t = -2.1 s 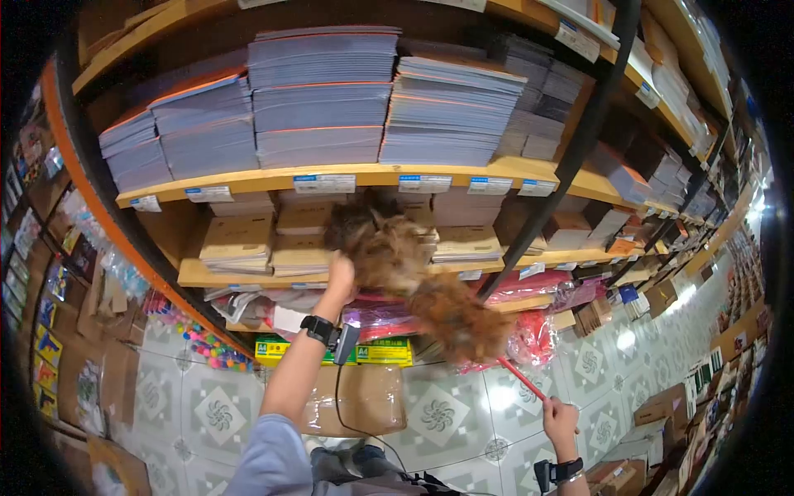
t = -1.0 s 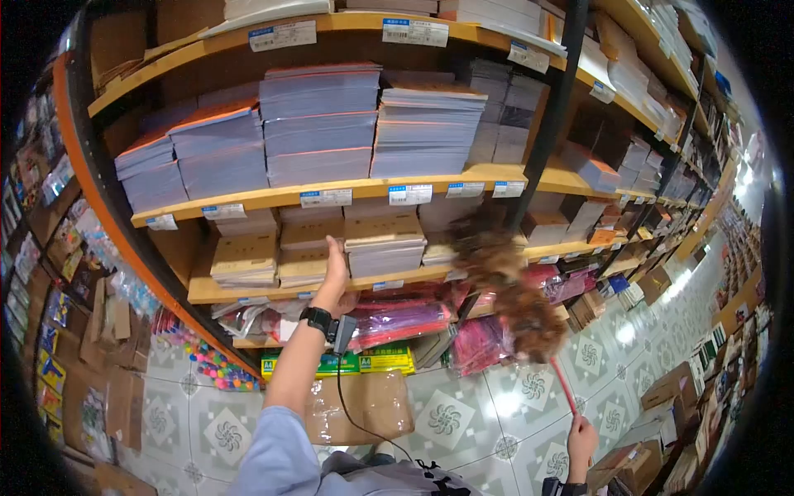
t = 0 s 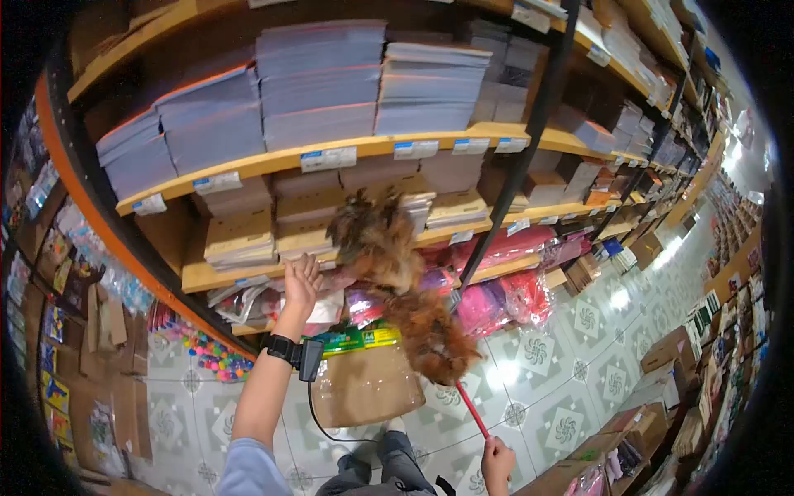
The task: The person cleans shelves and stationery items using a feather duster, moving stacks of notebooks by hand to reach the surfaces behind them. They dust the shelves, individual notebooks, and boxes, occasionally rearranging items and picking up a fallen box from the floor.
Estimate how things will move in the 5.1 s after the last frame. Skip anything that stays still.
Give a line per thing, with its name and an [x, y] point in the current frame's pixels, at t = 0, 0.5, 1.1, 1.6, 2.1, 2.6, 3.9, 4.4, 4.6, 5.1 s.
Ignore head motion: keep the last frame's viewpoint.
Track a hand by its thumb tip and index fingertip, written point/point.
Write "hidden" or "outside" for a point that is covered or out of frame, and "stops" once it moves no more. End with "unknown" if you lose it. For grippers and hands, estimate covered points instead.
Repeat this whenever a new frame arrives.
feather duster with red handle: [409, 304] [374, 305] [518, 270] [366, 305] [347, 375] [256, 322] [425, 357] [343, 403] [345, 409] [329, 335]
left hand: [281, 257]/[305, 253] [262, 285]/[279, 282] [302, 258]/[325, 252] [274, 292]/[290, 286] [223, 332]/[239, 323] [184, 354]/[198, 345] [220, 351]/[236, 347] [256, 398]/[270, 382] [258, 400]/[271, 384] [339, 428]/[346, 406]
right hand: [488, 439]/[488, 448] [472, 438]/[475, 450] [541, 408]/[536, 417] [486, 387]/[488, 390] [467, 441]/[470, 437] [350, 424]/[358, 431] [423, 493]/outside outside outside [395, 484]/outside

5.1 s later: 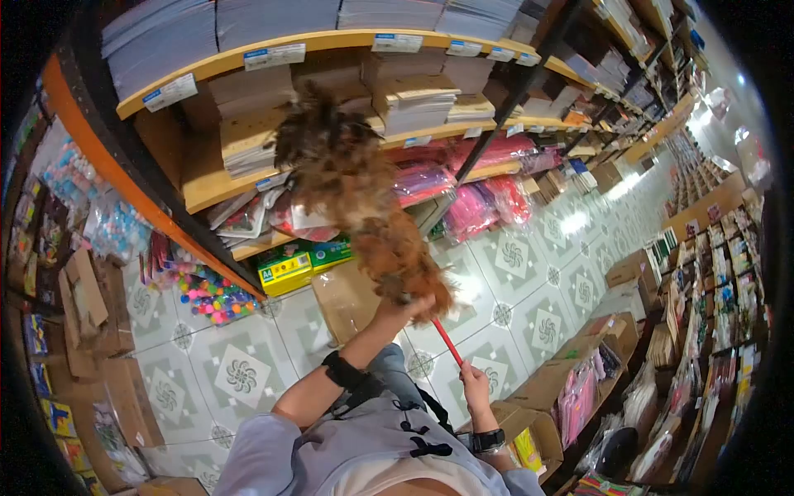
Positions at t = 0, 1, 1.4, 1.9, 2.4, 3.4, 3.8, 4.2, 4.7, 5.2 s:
feather duster with red handle: [372, 223] [380, 72] outside outside outside hidden hidden hidden hidden hidden

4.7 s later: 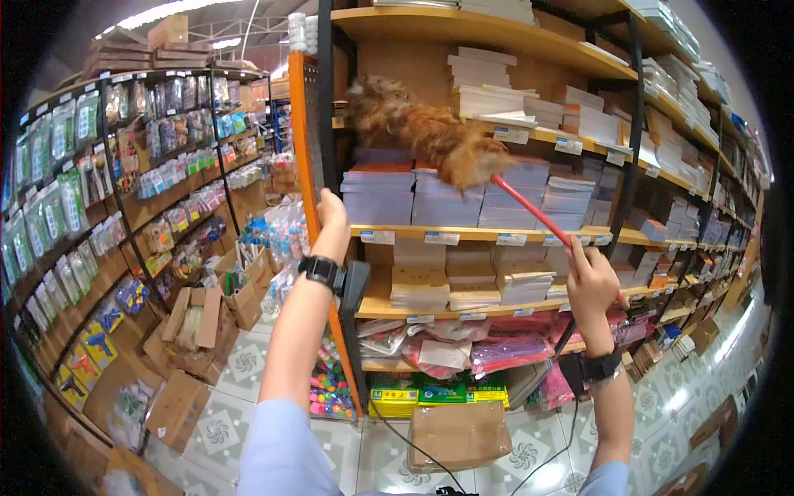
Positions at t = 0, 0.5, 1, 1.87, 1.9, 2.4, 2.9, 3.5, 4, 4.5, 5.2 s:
feather duster with red handle: [449, 144] [514, 134] [515, 91] [480, 83] [482, 83] [494, 108] [523, 142] [640, 132] [608, 166] [616, 171] [666, 166]
brown paper envelopes: [384, 109] [384, 109] [405, 101] [387, 106] [388, 107] [379, 110] stops
left hand: [320, 185]/[324, 193] [342, 172]/[336, 155] [423, 104]/[420, 96] [379, 109]/[373, 99] [378, 109]/[372, 100] [417, 152]/[410, 134] [403, 170]/[392, 151] [539, 148]/[526, 132] [504, 168]/[484, 162] [532, 180]/[511, 172] [587, 189]/[573, 179]
right hand: [582, 255]/[584, 237] [635, 259]/[638, 249] [613, 210]/[614, 206] [593, 170]/[594, 171] [595, 173]/[596, 174] [594, 213]/[597, 204] [608, 281]/[613, 271] [694, 234]/[695, 224] [671, 241]/[673, 230] [676, 259]/[679, 247] [702, 219]/[702, 204]

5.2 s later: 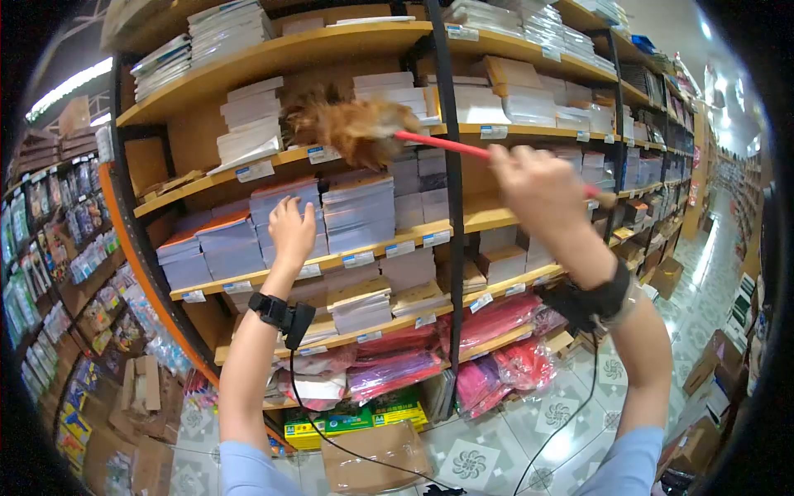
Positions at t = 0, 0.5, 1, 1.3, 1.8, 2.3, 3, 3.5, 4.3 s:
feather duster with red handle: [370, 128] [391, 72] [403, 3] [332, 2] [326, 5] outside [120, 109] [224, 226] [548, 228]
left hand: [310, 205]/[298, 199] [335, 203]/[326, 197] [306, 235]/[297, 225] [265, 241]/[258, 233] [267, 251]/[261, 243] [274, 269]/[265, 262] [152, 360]/[150, 354] [177, 395]/[182, 393] [524, 357]/[527, 353]
right hand: [507, 177]/[497, 150] [576, 176]/[574, 153] outside outside outside outside [232, 153]/[227, 138] [371, 281]/[380, 280] [647, 284]/[646, 282]

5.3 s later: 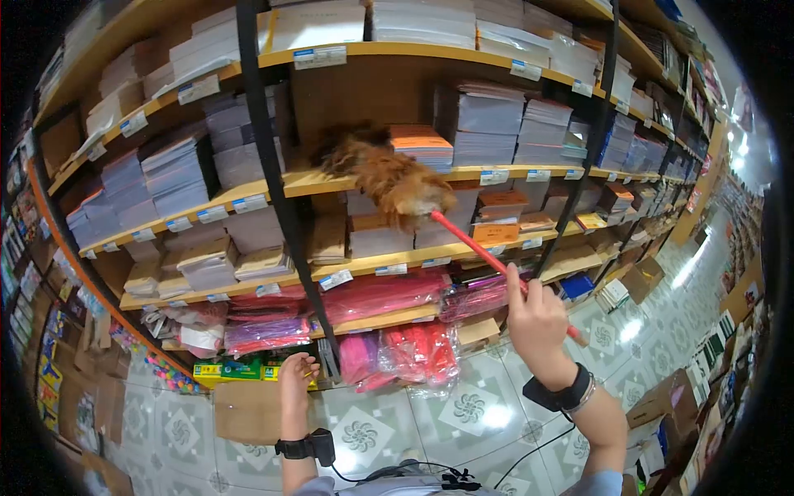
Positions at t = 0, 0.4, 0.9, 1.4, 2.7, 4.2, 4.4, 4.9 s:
feather duster with red handle: [403, 184] [451, 138] [451, 155] [427, 275] [344, 268] [454, 291] [494, 311] [540, 291]
left hand: [294, 357]/[303, 355] [315, 370]/[322, 367] [326, 412]/[333, 408] [333, 436]/[338, 428] [339, 319]/[355, 320] [509, 347]/[517, 355] [480, 322]/[481, 323] [491, 221]/[494, 213]
right hand: [522, 297]/[514, 271] [585, 265]/[583, 238] [578, 261]/[576, 238] [556, 323]/[551, 311] [414, 366]/[407, 344] [541, 385]/[539, 389] [577, 385]/[580, 396] [610, 362]/[611, 373]

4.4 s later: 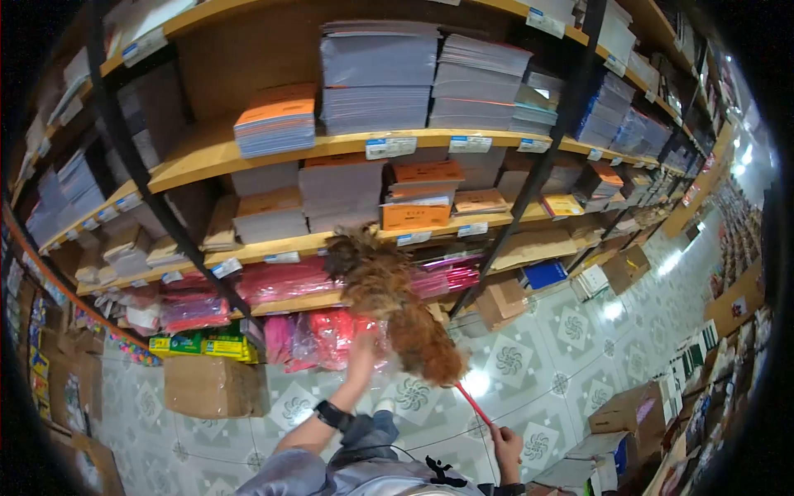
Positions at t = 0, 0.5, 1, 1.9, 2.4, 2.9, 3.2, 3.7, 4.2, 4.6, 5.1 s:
feather duster with red handle: [403, 316] [476, 292] [483, 241] [522, 262] [525, 245] [527, 218] [532, 276] [588, 244] [593, 245] [594, 234] [602, 211]
left hand: [370, 335]/[375, 335] [403, 203]/[411, 192] [402, 201]/[403, 192] [422, 205]/[418, 194] [428, 211]/[420, 193] [429, 217]/[419, 191] [466, 252]/[467, 221] [556, 243]/[560, 224] [559, 229]/[566, 211] stops
right hand: [495, 427]/[497, 439] [548, 403]/[548, 415] [559, 353]/[560, 359] [581, 360]/[579, 369] [587, 356]/[585, 363] [573, 315]/[573, 316] [604, 369]/[604, 372] [628, 339]/[627, 345] [644, 326]/[645, 330] [652, 309]/[652, 311] [650, 274]/[651, 272]

